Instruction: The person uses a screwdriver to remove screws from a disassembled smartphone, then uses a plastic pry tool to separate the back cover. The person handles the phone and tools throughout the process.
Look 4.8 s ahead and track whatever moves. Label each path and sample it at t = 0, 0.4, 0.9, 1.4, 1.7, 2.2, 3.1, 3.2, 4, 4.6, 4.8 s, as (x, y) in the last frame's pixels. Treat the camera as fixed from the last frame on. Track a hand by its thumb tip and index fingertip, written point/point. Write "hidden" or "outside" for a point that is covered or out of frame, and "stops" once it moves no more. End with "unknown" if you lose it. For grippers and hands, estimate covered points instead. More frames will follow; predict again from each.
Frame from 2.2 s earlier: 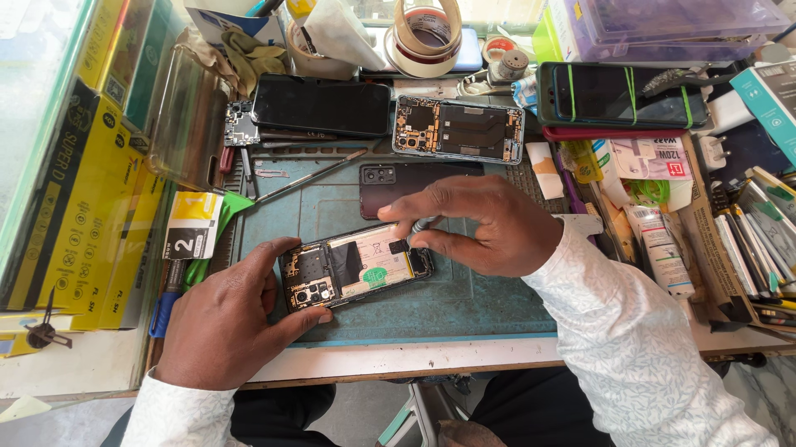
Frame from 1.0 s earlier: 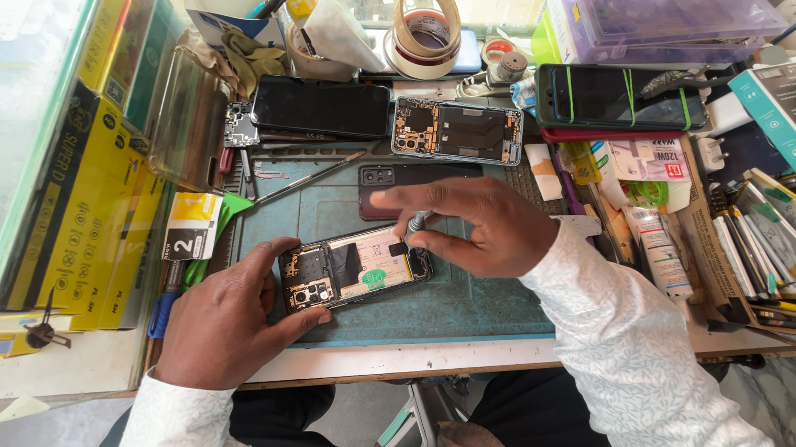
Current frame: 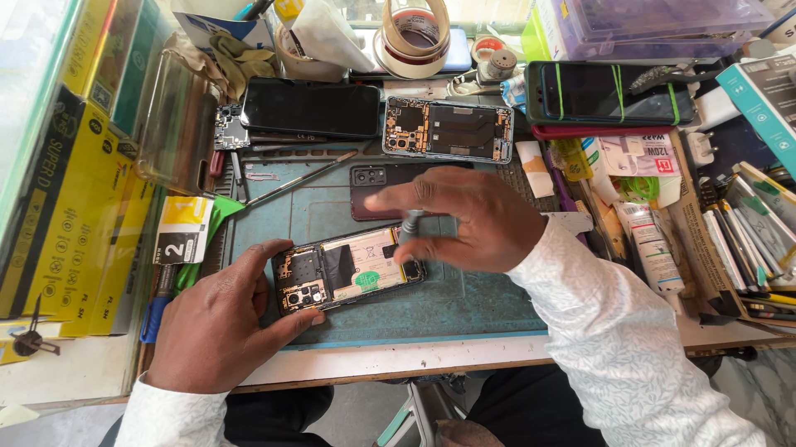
opened smartphone with exposed battery and green sticker: (348, 269) (349, 268) (349, 268) (350, 267) (355, 265) (356, 267) (344, 270) (344, 270) (365, 280) (354, 304) (284, 432)
silver precision screwdriver: (409, 227) (421, 212) (440, 195) (451, 185) (476, 183) (550, 198) (530, 207) (530, 204) (550, 239) stops
left hand: (325, 318)/(288, 239) (325, 318)/(288, 239) (326, 324)/(286, 240) (328, 325)/(290, 238) (328, 320)/(292, 242) (320, 321)/(288, 251) (314, 334)/(285, 241) (318, 333)/(284, 240) (367, 335)/(344, 244) (383, 342)/(351, 263) outside/(407, 348)
right hand: (403, 258)/(373, 201) (401, 237)/(397, 191) (423, 201)/(415, 156) (428, 192)/(412, 146) (452, 192)/(437, 163) (516, 227)/(518, 193) (523, 247)/(513, 215) (514, 249)/(517, 218) (537, 437)/(549, 435) (488, 414)/(479, 392) outside

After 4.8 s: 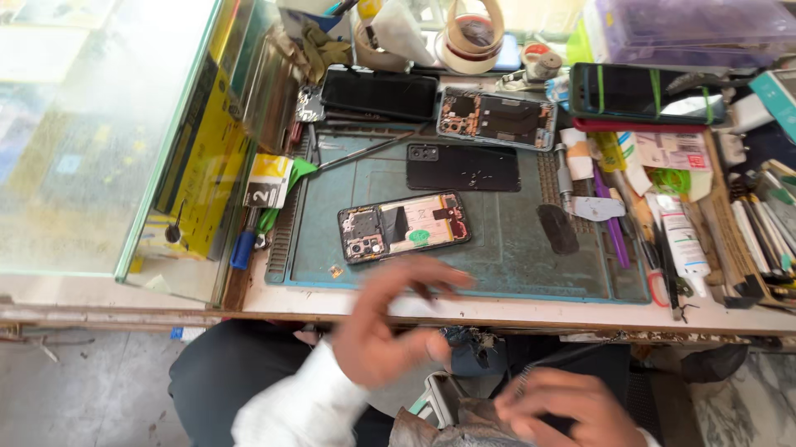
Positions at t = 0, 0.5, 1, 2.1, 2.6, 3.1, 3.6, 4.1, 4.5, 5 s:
opened smartphone with exposed battery and green sticker: (404, 226) (404, 226) (404, 226) (404, 226) (404, 226) (404, 226) (404, 226) (404, 226) (404, 226) (426, 236)
SIM ejector pin on a dark cord: hidden outside (473, 376) hidden (461, 329) (487, 351) (487, 356) (494, 375) (492, 358) (561, 323)
left hand: (457, 361)/(453, 274) (410, 369)/(426, 347) (491, 410)/(492, 390) (482, 374)/(473, 361) (453, 338)/(450, 312) (478, 357)/(483, 322) (481, 369)/(477, 338) (482, 372)/(479, 346) (486, 364)/(488, 336) (431, 285)/(414, 198)
right hand: (522, 418)/(511, 405) (762, 291)/(781, 260) (470, 398)/(471, 322) (480, 351)/(477, 307) (473, 342)/(469, 323) (492, 357)/(490, 343) (494, 365)/(490, 339) (495, 385)/(500, 367) (501, 371)/(502, 357) (536, 322)/(540, 321)

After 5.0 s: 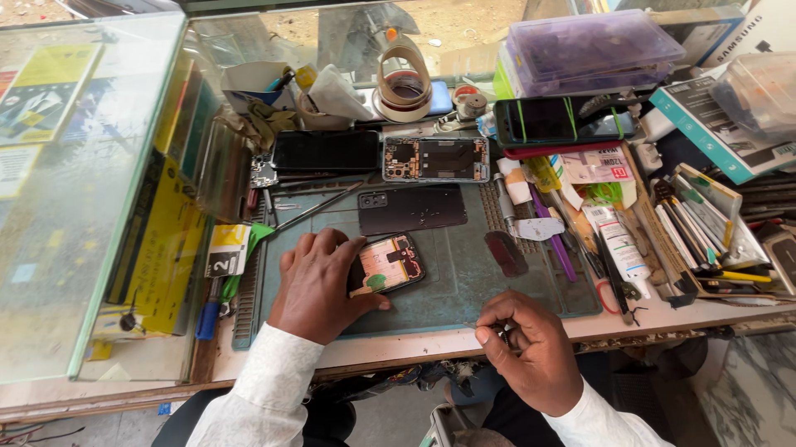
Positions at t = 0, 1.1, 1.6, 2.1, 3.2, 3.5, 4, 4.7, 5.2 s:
opened smartphone with exposed battery and green sticker: (373, 268) (372, 282) (398, 295) (408, 300) (410, 302) (416, 301) (413, 295) (410, 303) (396, 298)
SIM ejector pin on a dark cord: (502, 332) (480, 326) (470, 297) (457, 281) (453, 281) (461, 279) hidden hidden hidden
left hand: (386, 313)/(363, 237) (377, 339)/(361, 249) (394, 345)/(392, 262) (398, 352)/(403, 268) (405, 357)/(407, 271) (412, 355)/(407, 268) (411, 351)/(406, 263) (405, 341)/(413, 260) (401, 340)/(407, 257)
right hand: (481, 333)/(485, 332) (491, 330)/(485, 332) (490, 305)/(484, 306) (474, 278)/(465, 282) (460, 285)/(461, 286) (476, 276)/(473, 279) (482, 415)/(488, 405) (461, 290)/(454, 287) (455, 284)/(447, 283)

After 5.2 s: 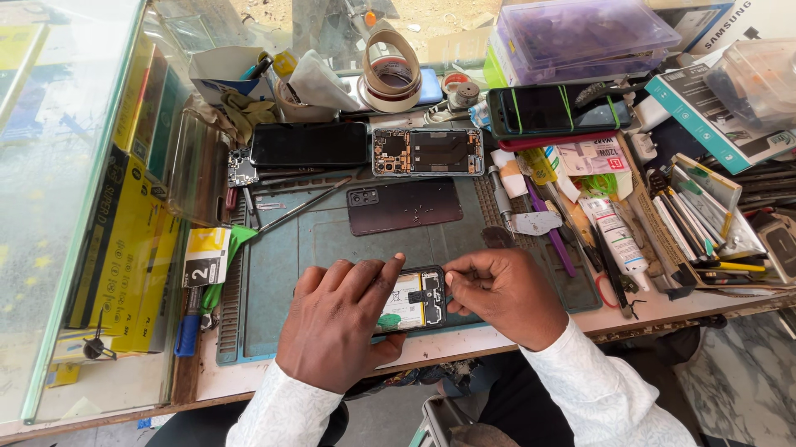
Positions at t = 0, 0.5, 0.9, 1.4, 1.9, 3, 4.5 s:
opened smartphone with exposed battery and green sticker: (393, 302) (391, 300) (390, 299) (390, 298) (382, 297) (378, 294) (387, 296)
left hand: (395, 340)/(398, 252) (394, 341)/(398, 250) (391, 340)/(394, 250) (393, 341)/(396, 251) (397, 331)/(390, 254) (415, 288)/(381, 278) (414, 315)/(377, 284)
right hand: (449, 279)/(441, 277) (443, 284)/(444, 277) (445, 278)/(439, 273) (440, 284)/(444, 276) (439, 282)/(437, 277) (435, 284)/(435, 279) (430, 318)/(443, 298)

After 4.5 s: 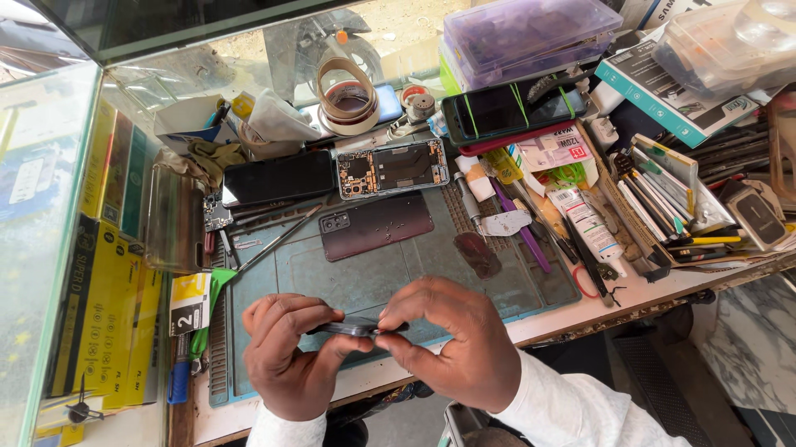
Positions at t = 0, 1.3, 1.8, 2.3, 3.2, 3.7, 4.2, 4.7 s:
opened smartphone with exposed battery and green sticker: (342, 328) (357, 369) (362, 337) (362, 322) (355, 322) (348, 327) (347, 332) (291, 397)
small SIM card: hidden (395, 388) (410, 352) (415, 328) (422, 294) (412, 217) (411, 219) (419, 218)
left hand: (374, 342)/(335, 316) (389, 391)/(360, 323) (388, 365)/(367, 277) (372, 346)/(367, 267) (367, 346)/(353, 266) (365, 342)/(347, 271) (367, 335)/(345, 274) (323, 370)/(296, 308)
right hand: (385, 345)/(394, 323) (393, 389)/(397, 372) (418, 353)/(408, 338) (411, 331)/(406, 323) (428, 296)/(423, 286) (412, 216)/(417, 212) (408, 218)/(414, 213) (389, 323)/(388, 309)

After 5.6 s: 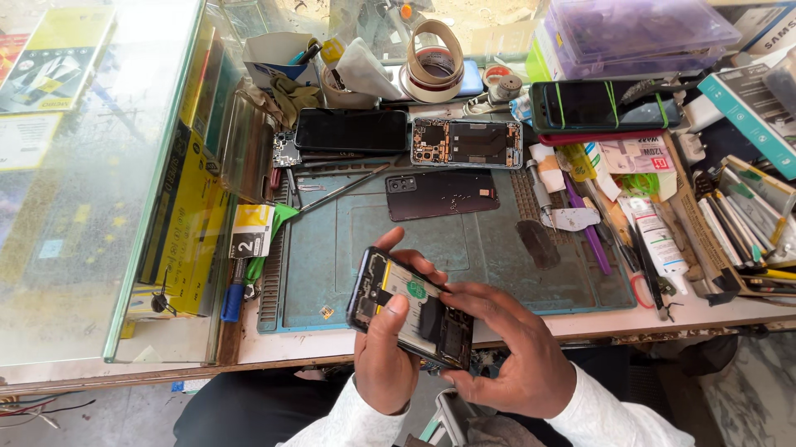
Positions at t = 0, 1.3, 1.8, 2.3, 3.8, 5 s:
opened smartphone with exposed battery and green sticker: (410, 310) (503, 349) (504, 351) (503, 348) (436, 343) (442, 382)
flat dark plastic pry tool: (537, 243) (537, 243) (537, 243) (537, 243) (542, 245) (500, 359)
left hand: (400, 297)/(398, 232) (532, 395)/(496, 291) (533, 394)/(502, 291) (534, 397)/(499, 288) (447, 322)/(461, 263) (465, 416)/(421, 335)
right hand: (448, 378)/(450, 296) (546, 385)/(548, 346) (546, 383)/(545, 342) (528, 384)/(514, 328) (553, 277)/(552, 246) (510, 363)/(502, 338)

